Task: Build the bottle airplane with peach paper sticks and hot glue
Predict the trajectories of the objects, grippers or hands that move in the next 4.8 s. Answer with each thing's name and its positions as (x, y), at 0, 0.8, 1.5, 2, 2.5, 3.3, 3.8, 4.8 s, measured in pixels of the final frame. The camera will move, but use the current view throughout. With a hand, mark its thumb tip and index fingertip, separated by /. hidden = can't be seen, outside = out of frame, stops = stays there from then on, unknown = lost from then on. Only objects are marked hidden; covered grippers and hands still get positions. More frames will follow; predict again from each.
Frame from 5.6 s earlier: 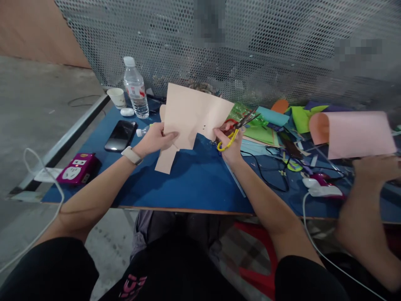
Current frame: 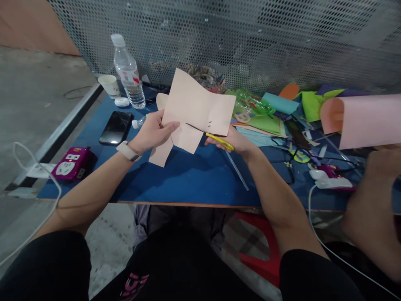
large peach paper sheet: (195, 109) (194, 118) (193, 123) (193, 115) (155, 80) (152, 98) (149, 96) (153, 99)
scissors with yellow and red handles: (211, 136) (209, 138) (209, 139) (208, 140) (212, 128) (187, 144) stops
left hand: (183, 123)/(176, 123) (183, 125)/(179, 126) (185, 121)/(163, 131) (184, 123)/(167, 132) (153, 96)/(151, 111) (159, 98)/(158, 104) (161, 100)/(159, 104) (167, 103)/(162, 113)
right hand: (202, 141)/(207, 139) (202, 145)/(204, 143) (201, 146)/(204, 145) (200, 146)/(201, 146) (206, 127)/(204, 142) (180, 143)/(181, 160) (178, 146)/(180, 161) (180, 145)/(184, 159)

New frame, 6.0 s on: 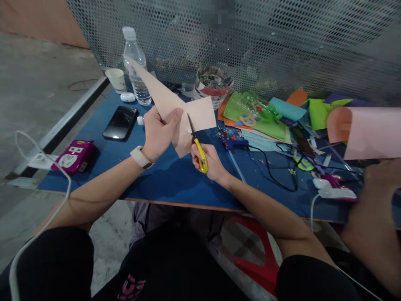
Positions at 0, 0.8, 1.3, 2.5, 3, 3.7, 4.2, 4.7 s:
large peach paper sheet: (166, 102) (167, 99) (168, 102) (172, 102) (172, 102) (183, 93) (211, 90) outside
scissors with yellow and red handles: (196, 142) (199, 141) (200, 140) (201, 139) (201, 139) (225, 138) (259, 103) (290, 32)
left hand: (182, 108)/(176, 112) (186, 112)/(178, 119) (188, 113)/(180, 120) (193, 118)/(181, 128) (191, 118)/(180, 127) (189, 130)/(180, 127) (197, 130)/(198, 126) (195, 153)/(200, 148)
right hand: (188, 143)/(195, 158) (191, 141)/(198, 158) (191, 140)/(199, 157) (193, 139)/(201, 156) (192, 140)/(200, 155) (196, 147)/(218, 136) (227, 101)/(243, 104) (250, 32)/(269, 38)

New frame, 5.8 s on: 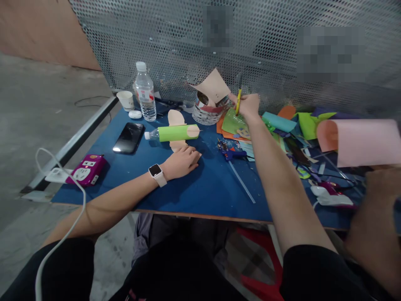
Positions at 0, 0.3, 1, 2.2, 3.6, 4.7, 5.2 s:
large peach paper sheet: (224, 82) (217, 88) stops
scissors with yellow and red handles: (241, 109) (236, 116) (236, 130) stops
small peach paper piece: (198, 156) (198, 156) (201, 154) (200, 161) (198, 164) (203, 164) (204, 162)
left hand: (197, 164)/(199, 156) (195, 162)/(199, 155) (203, 153)/(201, 149) (202, 148)/(199, 149) (204, 156)/(199, 148) (202, 152)/(201, 154) (205, 152)/(202, 154)

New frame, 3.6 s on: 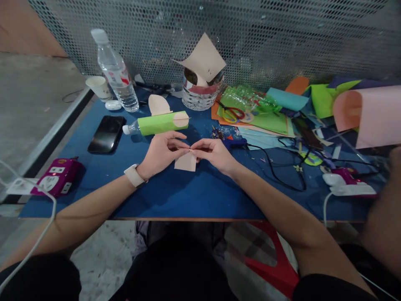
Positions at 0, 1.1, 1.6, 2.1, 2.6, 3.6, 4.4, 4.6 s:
small peach paper piece: (186, 161) (193, 159) (194, 157) (190, 159) stops
left hand: (193, 150)/(188, 140) (190, 146)/(190, 147) (193, 146)/(191, 147) (191, 150)/(192, 147) (190, 146)/(189, 142) stops

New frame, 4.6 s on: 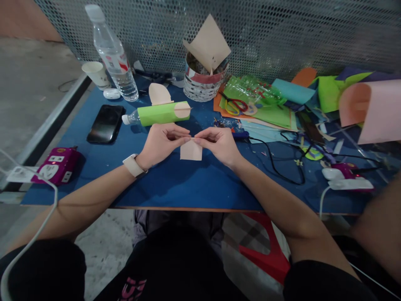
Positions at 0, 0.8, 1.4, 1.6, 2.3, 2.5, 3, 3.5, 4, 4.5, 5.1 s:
left hand: (193, 139)/(190, 134) (193, 139)/(193, 142) (191, 140)/(192, 141) (191, 140)/(192, 141) (189, 139)/(193, 139) (189, 139)/(194, 138) (191, 140)/(194, 138) (194, 140)/(192, 138) (192, 141)/(192, 143) (192, 142)/(193, 142) (196, 146)/(189, 150)

